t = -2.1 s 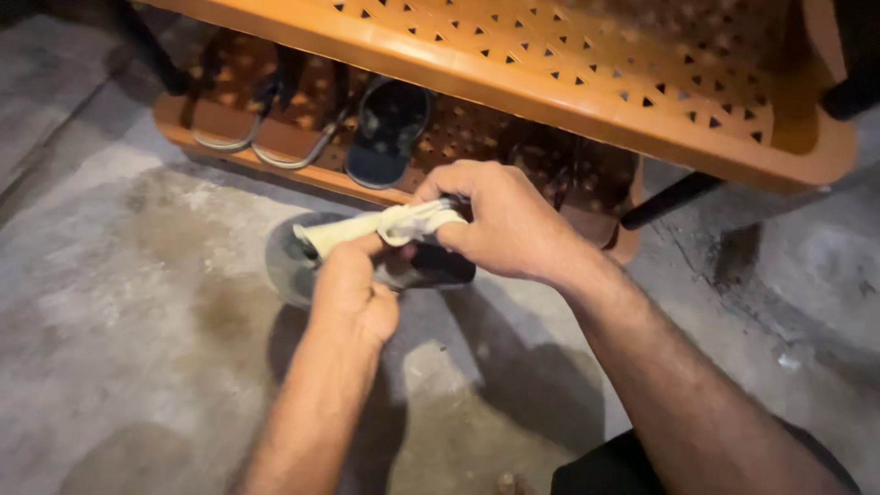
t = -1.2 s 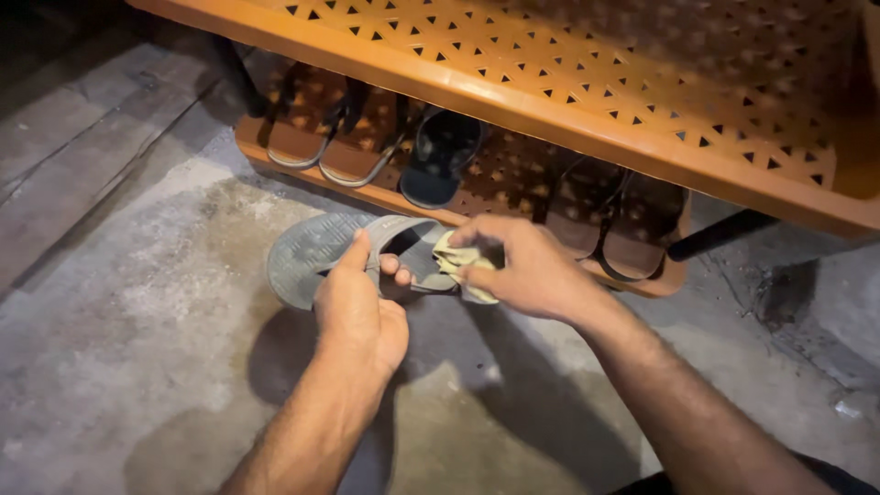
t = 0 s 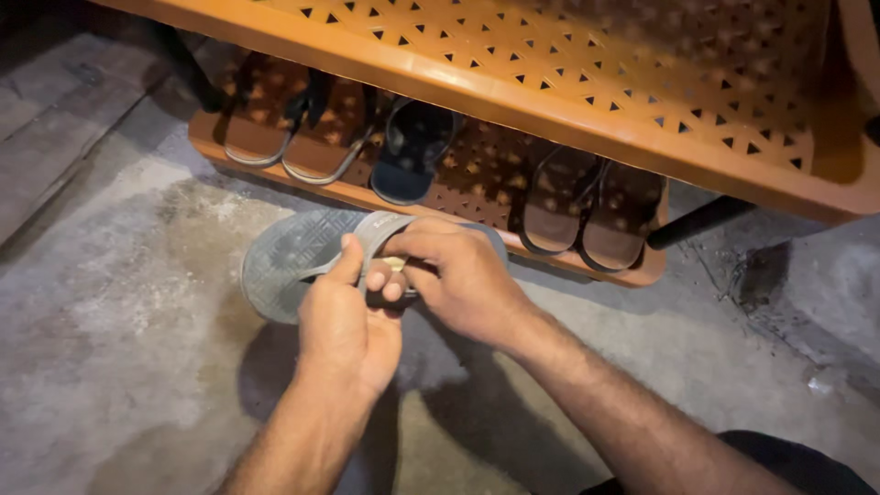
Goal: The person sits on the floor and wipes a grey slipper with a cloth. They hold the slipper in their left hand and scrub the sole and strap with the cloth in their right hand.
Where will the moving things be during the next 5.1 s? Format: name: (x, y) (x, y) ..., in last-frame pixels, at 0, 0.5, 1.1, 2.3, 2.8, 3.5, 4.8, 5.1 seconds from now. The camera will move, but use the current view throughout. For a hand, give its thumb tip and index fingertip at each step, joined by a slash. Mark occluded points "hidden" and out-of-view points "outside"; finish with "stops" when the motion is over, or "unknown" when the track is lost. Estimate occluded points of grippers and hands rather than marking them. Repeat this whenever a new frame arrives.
grey flip-flop slipper: (371, 265) (352, 265) (360, 271) (307, 262) (316, 268) (326, 264) (316, 270) (310, 267)
pale yellow cloth: (395, 265) (400, 266) (395, 273) (394, 251) (381, 259) (374, 263) (374, 262) (402, 251)
left hand: (342, 236)/(365, 258) (326, 233)/(346, 255) (330, 237)/(353, 259) (278, 240)/(295, 255) (294, 242)/(314, 252) (303, 239)/(326, 253) (301, 244)/(322, 258) (291, 244)/(309, 255)
right hand: (410, 272)/(392, 254) (424, 264)/(401, 248) (414, 281)/(393, 263) (411, 267)/(400, 238) (406, 274)/(386, 254) (411, 277)/(373, 257) (396, 278)/(380, 259) (426, 269)/(404, 239)

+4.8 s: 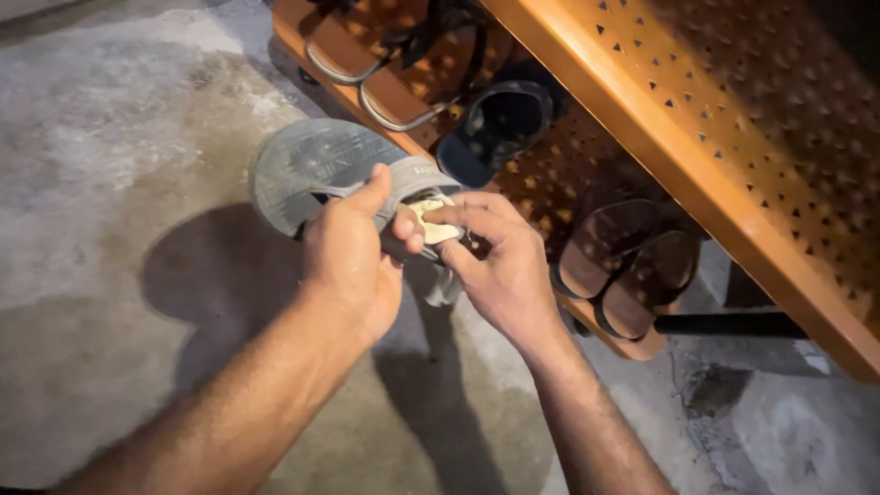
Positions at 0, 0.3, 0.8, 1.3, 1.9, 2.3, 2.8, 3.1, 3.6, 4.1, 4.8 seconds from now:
grey flip-flop slipper: (380, 199) (375, 193) (382, 196) (379, 192) (393, 204) (399, 203) (400, 209) (390, 196) (398, 204) (408, 203) (447, 294)
pale yellow cloth: (436, 221) (464, 224) (470, 201) (445, 220) (443, 221) (463, 226) (447, 231) (498, 236) (499, 236) (522, 234) (465, 212)
left hand: (378, 165)/(392, 191) (368, 160)/(381, 181) (368, 160)/(383, 181) (370, 162)/(385, 186) (392, 174)/(406, 198) (394, 174)/(410, 200) (396, 178)/(412, 204) (379, 165)/(393, 190) (387, 170)/(398, 199) (403, 171)/(411, 206) (469, 272)/(467, 290)
right hand: (450, 248)/(443, 221) (478, 253)/(473, 213) (485, 222)/(484, 198) (467, 278)/(446, 225) (442, 256)/(447, 228) (467, 248)/(468, 226) (462, 257)/(455, 232) (503, 246)/(502, 225) (494, 261)/(496, 232) (521, 241)/(525, 230) (488, 251)/(475, 228)

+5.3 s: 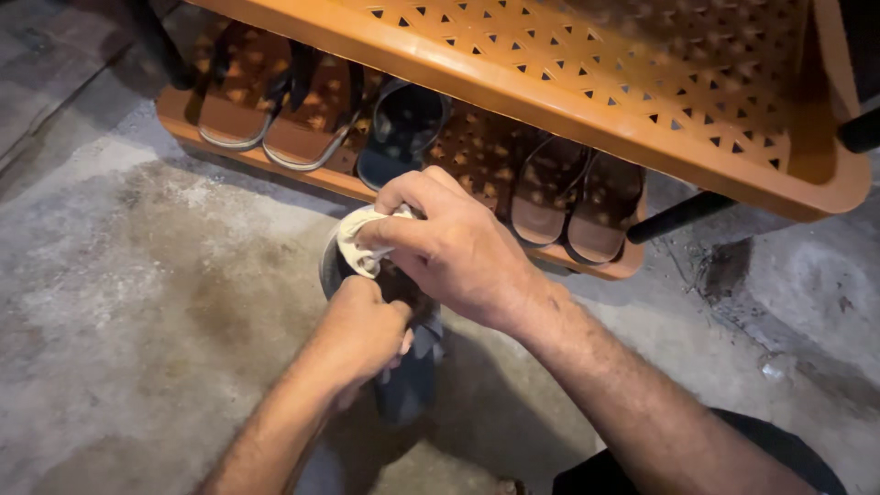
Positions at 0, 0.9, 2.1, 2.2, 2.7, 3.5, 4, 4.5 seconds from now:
grey flip-flop slipper: (388, 305) (399, 305) (329, 231) (304, 230) (287, 230) (356, 254) (366, 273) (383, 264)
pale yellow cloth: (366, 238) (409, 210) (376, 251) (395, 239) (404, 238) (404, 228) (399, 226) (360, 245)
left hand: (410, 299)/(405, 324) (416, 289)/(406, 303) (315, 203)/(340, 230) (287, 196)/(305, 225) (265, 198)/(282, 222) (357, 262)/(366, 265) (387, 301)/(361, 268) (385, 270)/(363, 251)
right hand: (403, 255)/(373, 239) (414, 219)/(419, 204) (397, 267)/(382, 253) (411, 247)/(407, 235) (419, 242)/(415, 231) (430, 263)/(406, 237) (426, 256)/(412, 239) (387, 278)/(375, 252)

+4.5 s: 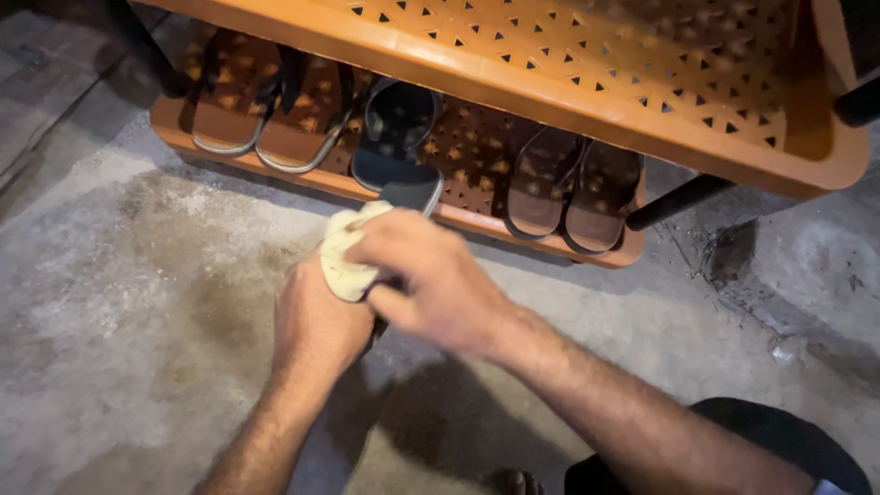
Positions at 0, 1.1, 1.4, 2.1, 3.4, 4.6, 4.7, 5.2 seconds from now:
grey flip-flop slipper: (378, 268) (362, 243) (346, 222) (364, 240) (307, 267) (301, 308) (294, 299) (301, 296)
pale yellow cloth: (351, 252) (408, 225) (395, 255) (381, 276) (388, 246) (388, 236) (375, 284) (386, 266)
left hand: (380, 274)/(358, 256) (384, 265)/(356, 240) (363, 254)/(330, 212) (351, 269)/(333, 226) (368, 264)/(360, 303) (334, 244)/(336, 283) (312, 237)/(323, 268) (328, 231)/(334, 267)
right hand: (380, 283)/(365, 258) (413, 229)/(401, 194) (410, 264)/(402, 237) (396, 275)/(371, 255) (411, 258)/(398, 226) (402, 252)/(395, 227) (382, 293)/(371, 264) (385, 276)/(380, 249)

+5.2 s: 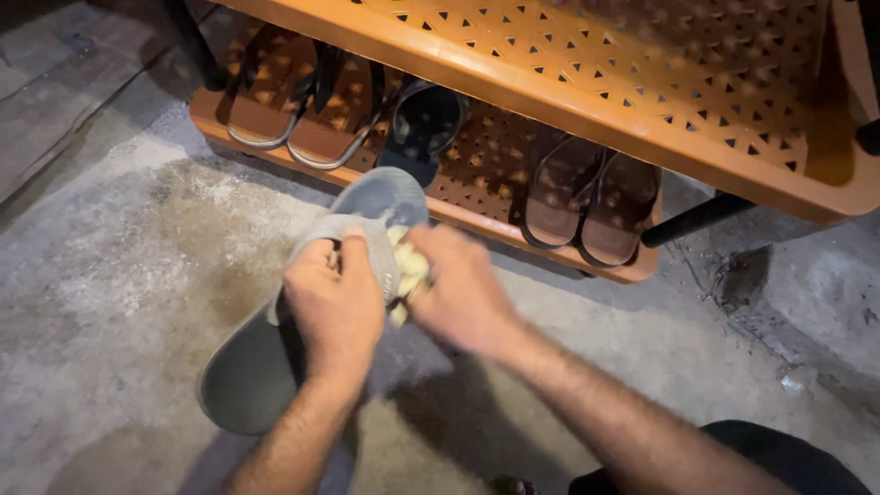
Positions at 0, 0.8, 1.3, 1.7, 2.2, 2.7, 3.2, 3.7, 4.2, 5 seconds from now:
grey flip-flop slipper: (323, 292) (328, 300) (317, 308) (324, 308) (319, 307) (320, 310) (310, 300) (352, 287) (410, 271) (365, 266)
pale yellow cloth: (407, 268) (433, 219) (397, 304) (436, 220) (413, 227) (412, 226) (394, 304) (420, 251) (445, 239) (390, 228)
left hand: (354, 230)/(357, 265) (360, 246)/(357, 285) (343, 242)/(350, 274) (387, 256)/(377, 269) (408, 264)/(396, 280) (401, 261)/(391, 278) (365, 237)/(366, 257) (389, 263)/(386, 270) (414, 271)/(413, 262) (400, 267)/(398, 251)
right hand: (405, 277)/(403, 251) (431, 224)/(437, 200) (394, 316)/(382, 290) (442, 227)/(430, 203) (429, 250)/(408, 231) (440, 252)/(408, 229) (393, 303)/(386, 280) (404, 262)/(401, 241) (435, 255)/(431, 241) (428, 256)/(403, 229)

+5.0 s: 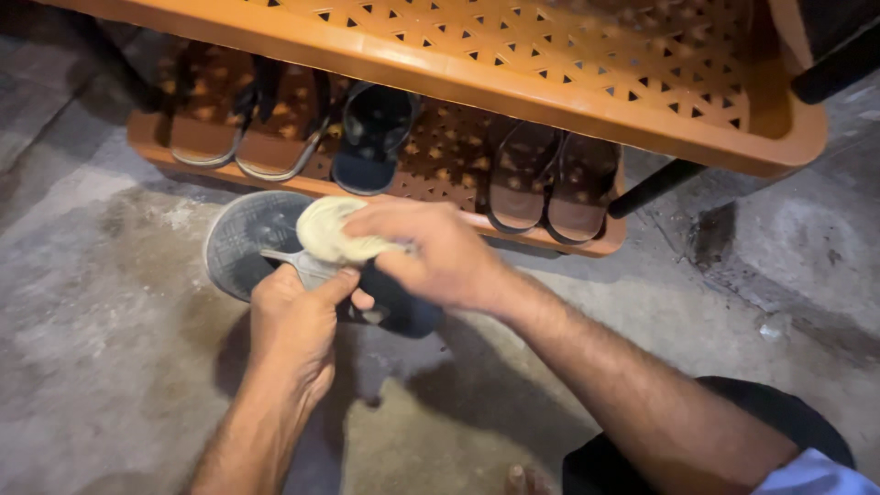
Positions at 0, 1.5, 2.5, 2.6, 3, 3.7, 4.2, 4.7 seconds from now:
grey flip-flop slipper: (323, 272) (320, 259) (313, 271) (302, 264) (273, 256) (272, 256) (286, 257) (273, 257)
pale yellow cloth: (341, 231) (401, 224) (333, 270) (344, 264) (363, 249) (368, 278) (388, 250) (404, 240)
left hand: (360, 269)/(356, 252) (314, 244)/(331, 230) (254, 233)/(337, 227) (244, 238)/(326, 223) (241, 240)/(282, 219) (248, 243)/(280, 219) (253, 242)/(284, 221) (237, 243)/(276, 221)
right hand: (385, 254)/(354, 230) (405, 234)/(397, 210) (344, 301)/(338, 269) (353, 289)/(356, 260) (374, 267)/(365, 226) (388, 283)/(368, 261) (403, 252)/(399, 230) (409, 244)/(410, 221)

